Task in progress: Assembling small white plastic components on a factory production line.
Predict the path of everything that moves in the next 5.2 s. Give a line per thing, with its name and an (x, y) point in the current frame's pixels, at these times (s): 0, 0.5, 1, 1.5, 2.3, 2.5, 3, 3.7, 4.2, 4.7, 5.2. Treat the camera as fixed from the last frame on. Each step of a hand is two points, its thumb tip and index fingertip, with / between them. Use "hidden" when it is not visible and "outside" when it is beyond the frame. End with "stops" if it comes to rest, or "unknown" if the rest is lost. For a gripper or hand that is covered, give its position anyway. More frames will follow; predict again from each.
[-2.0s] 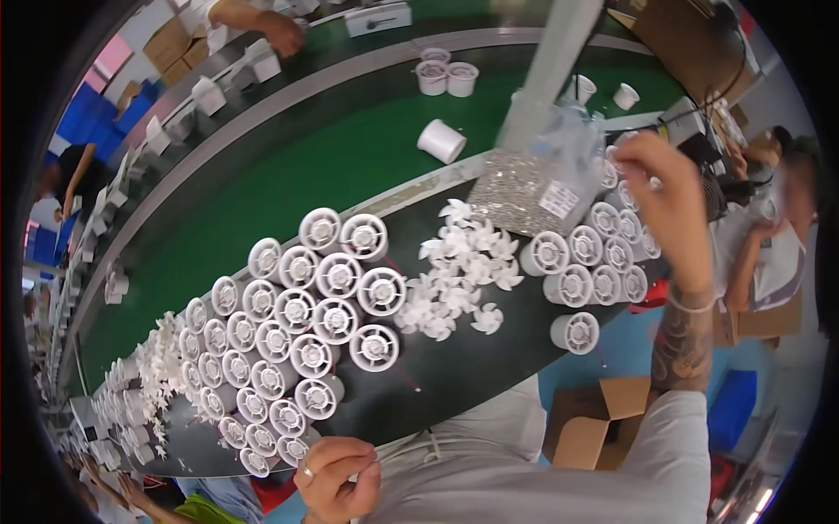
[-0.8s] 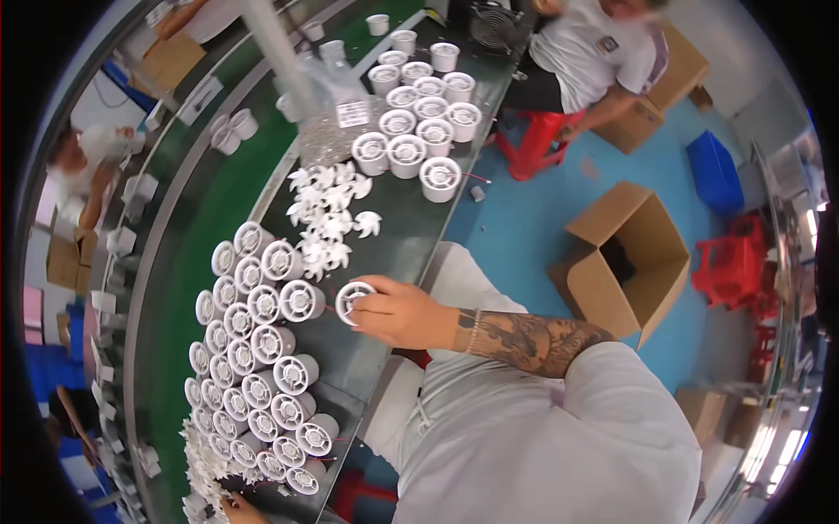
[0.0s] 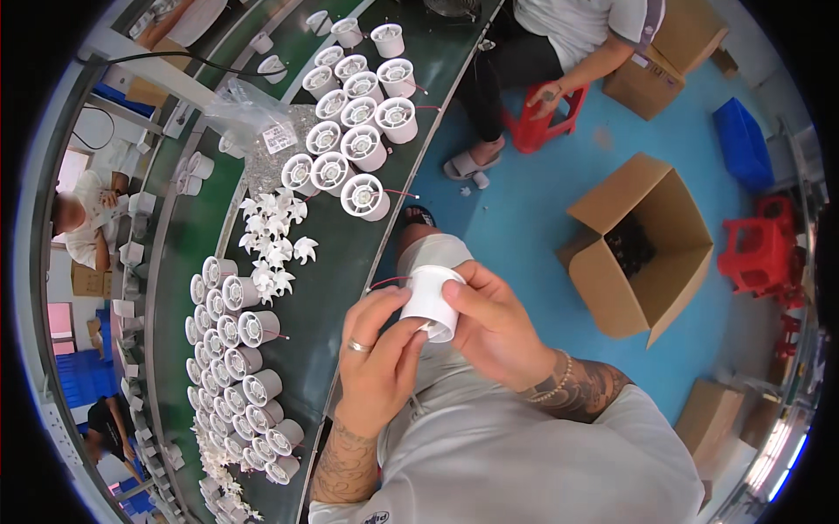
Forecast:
white cylindrical fan housing: (433, 301) (461, 269) (459, 273) (456, 285) (461, 180) (457, 61) (361, 54) hidden hidden hidden hidden
white cylindrical fan housing: (232, 144) (232, 144) (232, 144) (232, 144) (232, 144) (232, 144) (232, 144) (228, 190) (307, 322) (324, 322) (319, 348)
small white fan impeller: (429, 329) (461, 296) (455, 305) hidden hidden hidden hidden hidden hidden hidden hidden
small white fan impeller: hidden hidden hidden hidden hidden hidden hidden hidden hidden (225, 502) (330, 378)
left hand: (414, 330)/(414, 317) (448, 303)/(442, 287) (447, 311)/(438, 298) (446, 320)/(431, 316) (411, 261)/(390, 265) (411, 213)/(399, 219) (410, 206)/(402, 202) (267, 498)/(262, 500) (246, 486)/(243, 490) (234, 497)/(231, 492) (336, 388)/(323, 374)
right hand: (456, 282)/(444, 283) (486, 247)/(474, 250) (485, 254)/(478, 257) (479, 274)/(475, 271) (466, 188)/(477, 172) (446, 67)/(457, 60) (400, 51)/(392, 43) (219, 204)/(218, 191) (317, 342)/(305, 325) (335, 343)/(318, 336) (328, 326)/(321, 311)

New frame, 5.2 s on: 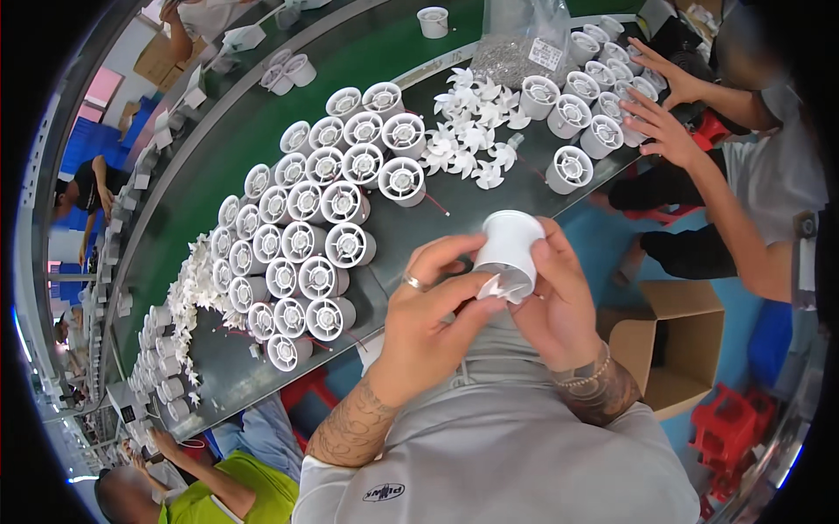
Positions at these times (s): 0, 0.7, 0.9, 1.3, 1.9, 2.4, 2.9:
white cylindrical fan housing: (509, 252) (500, 274) (505, 281) (505, 282) (627, 225) (629, 126) (631, 121)
small white fan impeller: (493, 288) (494, 305) (489, 312) hidden hidden hidden hidden
left hand: (487, 302)/(491, 280) (481, 312)/(475, 298) (489, 314)/(470, 310) (493, 308)/(466, 299) (524, 298)/(535, 270) (519, 196)/(523, 170) (511, 158)/(520, 145)
right hand: (543, 238)/(522, 219) (538, 269)/(516, 238) (540, 282)/(524, 249) (530, 276)/(523, 250) (618, 242)/(634, 228) (626, 150)/(628, 128) (559, 200)/(565, 173)

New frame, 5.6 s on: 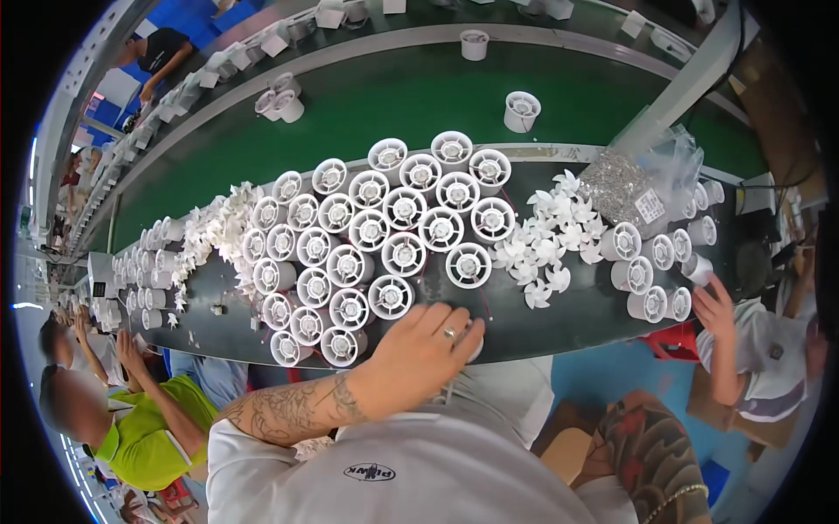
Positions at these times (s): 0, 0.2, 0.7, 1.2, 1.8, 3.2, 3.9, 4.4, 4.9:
white cylindrical fan housing: (522, 110) (522, 110) (519, 103) (533, 331) (521, 324) (555, 389) (526, 406) (551, 372) (565, 366)
white cylindrical fan housing: (472, 343) (454, 301) (444, 309) stops
small white fan impeller: hidden hidden hidden hidden hidden (534, 413) (500, 417) hidden hidden
left hand: (450, 359)/(477, 325) (446, 329)/(466, 306) (241, 316)/(235, 308) (206, 272)/(198, 265) (161, 255)/(152, 248) (513, 402)/(527, 397) (499, 418)/(483, 411) (530, 390)/(513, 370) (523, 404)/(537, 369)

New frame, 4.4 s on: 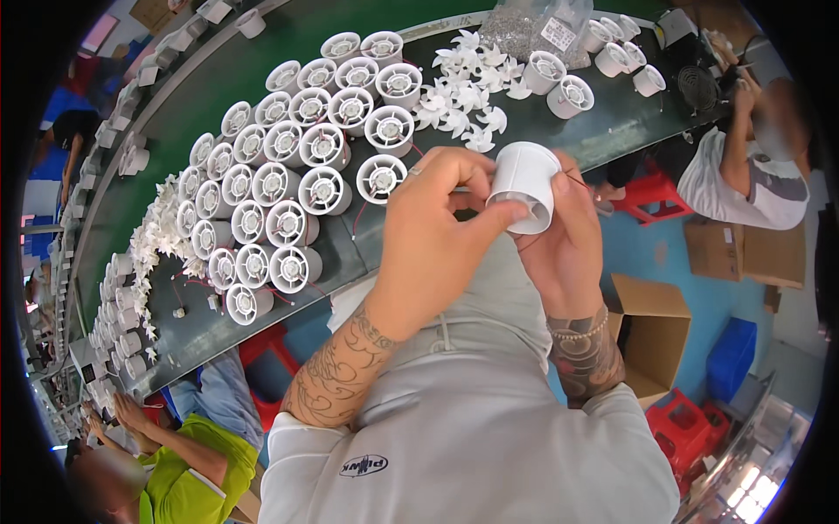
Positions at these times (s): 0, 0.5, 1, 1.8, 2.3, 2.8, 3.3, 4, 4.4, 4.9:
white cylindrical fan housing: (523, 187) (541, 195) (634, 103) (637, 100) (637, 100) (637, 100) (637, 100) hidden hidden hidden
white cylindrical fan housing: (381, 179) (381, 179) (381, 179) (381, 179) (419, 193) (401, 199) (397, 193) stops
white cylindrical fan housing: (569, 96) (569, 96) (569, 96) (569, 96) (569, 96) (569, 96) (571, 95) (568, 121) (539, 167) (590, 118)
small white fan impeller: hidden hidden hidden hidden hidden hidden (158, 343) (237, 252) (518, 215) (410, 276)
left hand: (511, 222)/(479, 200) (513, 250)/(508, 199) (354, 283)/(350, 258) (204, 310)/(187, 301) (197, 309)/(183, 300) (160, 333)/(157, 336) (162, 336)/(159, 337) (239, 258)/(239, 243) (498, 229)/(505, 201) (402, 285)/(402, 264)
right hand: (568, 179)/(543, 152) (557, 194)/(561, 166) (627, 120)/(635, 97) (441, 205)/(420, 179) (441, 206)/(438, 195) (414, 228)/(411, 209) (563, 114)/(579, 101) (549, 139)/(569, 121) (572, 158)/(542, 141) (587, 139)/(597, 120)

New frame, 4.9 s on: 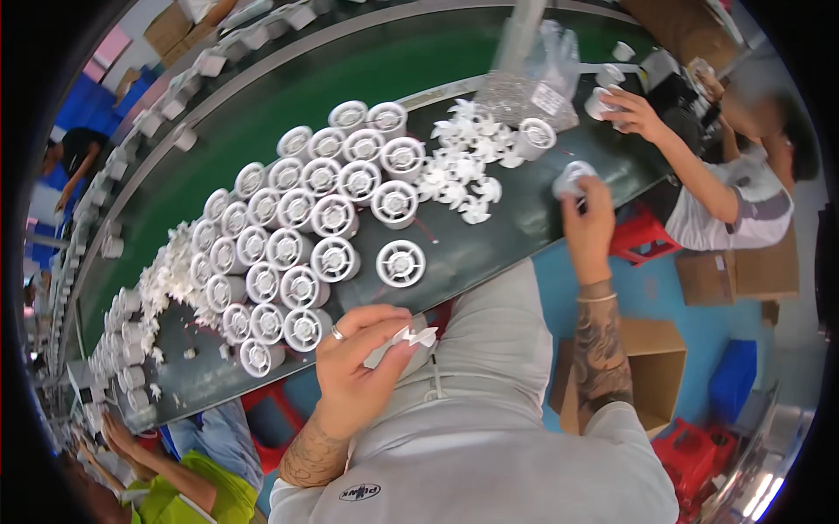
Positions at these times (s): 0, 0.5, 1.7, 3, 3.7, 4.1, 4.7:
white cylindrical fan housing: (401, 263) (388, 258) (422, 290) (486, 318) (502, 321) (583, 166) (584, 160)
white cylindrical fan housing: (574, 181) (586, 136) (586, 136) hidden hidden hidden hidden
white cylindrical fan housing: (395, 203) (395, 203) (395, 203) (395, 203) (395, 203) (395, 203) (408, 236)
small white fan impeller: (414, 338) (339, 356) (428, 318) hidden hidden hidden hidden
left hand: (407, 346)/(407, 327) (338, 360)/(330, 346) (418, 324)/(417, 304) (462, 332)/(465, 277) (504, 343)/(505, 284) (395, 361)/(386, 331) (196, 373)/(187, 367)
right hand: (573, 197)/(581, 178) (402, 293)/(397, 264) (463, 264)/(448, 246) (503, 308)/(502, 276) (512, 304)/(507, 280) (578, 188)/(584, 165) (427, 244)/(424, 226)

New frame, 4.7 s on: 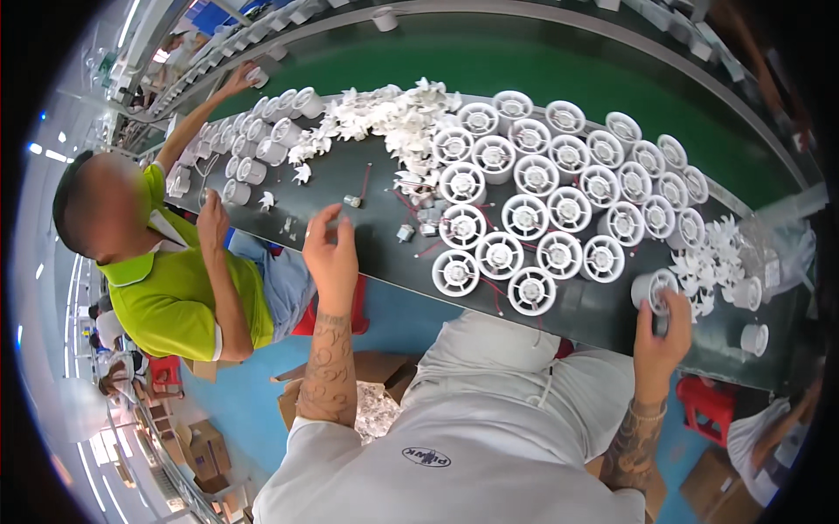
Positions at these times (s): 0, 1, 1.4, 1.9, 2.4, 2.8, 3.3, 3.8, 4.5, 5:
white cylindrical fan housing: (655, 291) (657, 304) (680, 338) (697, 373) (690, 381) (684, 392) (681, 376) (670, 371) (768, 337) (768, 337)
white cylindrical fan housing: (602, 258) (602, 258) (602, 258) (602, 258) (602, 258) (602, 258) (602, 258) (602, 258) (602, 258) (610, 275)
small white fan impeller: hidden (395, 196) (583, 285) (668, 386) (657, 391) (653, 409) hidden hidden hidden hidden
left hand: (344, 218)/(338, 206) (378, 190)/(388, 167) (578, 295)/(595, 285) (657, 380)/(674, 371) (647, 390)/(658, 378) (641, 406)/(631, 400) (650, 383)/(637, 370) (648, 388)/(667, 350) (362, 222)/(355, 207) (372, 147)/(361, 128)
right hand: (650, 303)/(664, 291) (620, 311)/(635, 299) (655, 333)/(670, 319) (702, 373)/(700, 348) (698, 388)/(695, 357) (694, 411)/(691, 368) (689, 391)/(697, 363) (679, 375)/(679, 349) (698, 318)/(707, 306) (595, 288)/(615, 274)

